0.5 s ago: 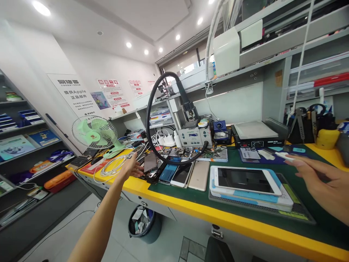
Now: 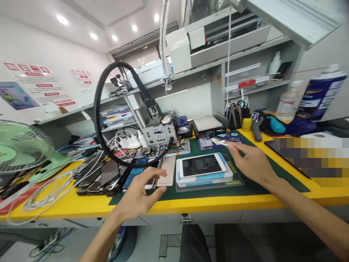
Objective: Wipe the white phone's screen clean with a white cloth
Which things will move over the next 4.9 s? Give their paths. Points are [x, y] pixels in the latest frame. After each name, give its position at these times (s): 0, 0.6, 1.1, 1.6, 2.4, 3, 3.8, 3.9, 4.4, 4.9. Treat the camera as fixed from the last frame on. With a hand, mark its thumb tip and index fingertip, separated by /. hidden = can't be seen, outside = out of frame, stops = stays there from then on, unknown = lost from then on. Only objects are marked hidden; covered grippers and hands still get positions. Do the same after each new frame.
small white cloth: [225, 143] [220, 166] [212, 168] [186, 172] [213, 170] [218, 165] [193, 159] [191, 158] [184, 172] [180, 177]
left hand: [162, 185]/[165, 173] [180, 180]/[182, 159] [179, 177]/[180, 160] [177, 178]/[180, 160] [180, 179]/[179, 159] [181, 177]/[178, 160] [184, 181]/[179, 158] [185, 183]/[179, 158] [182, 192]/[176, 170] [182, 193]/[178, 173]
right hand: [227, 150]/[222, 145] [230, 175]/[218, 167] [219, 179]/[208, 171] [193, 184]/[186, 177] [220, 179]/[213, 172] [224, 174]/[217, 169] unknown

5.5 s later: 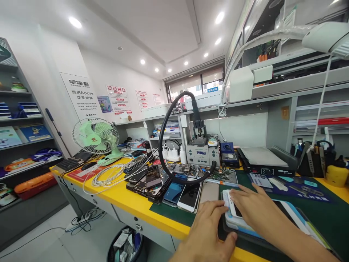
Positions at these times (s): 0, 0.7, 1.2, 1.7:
small white cloth: [231, 195] [282, 202] [255, 198] [230, 196]
left hand: [236, 242]/[232, 209] [236, 243]/[232, 210] [234, 243]/[232, 211] [187, 204]/[191, 187]
right hand: [241, 199]/[229, 196] [302, 216]/[280, 205] unknown

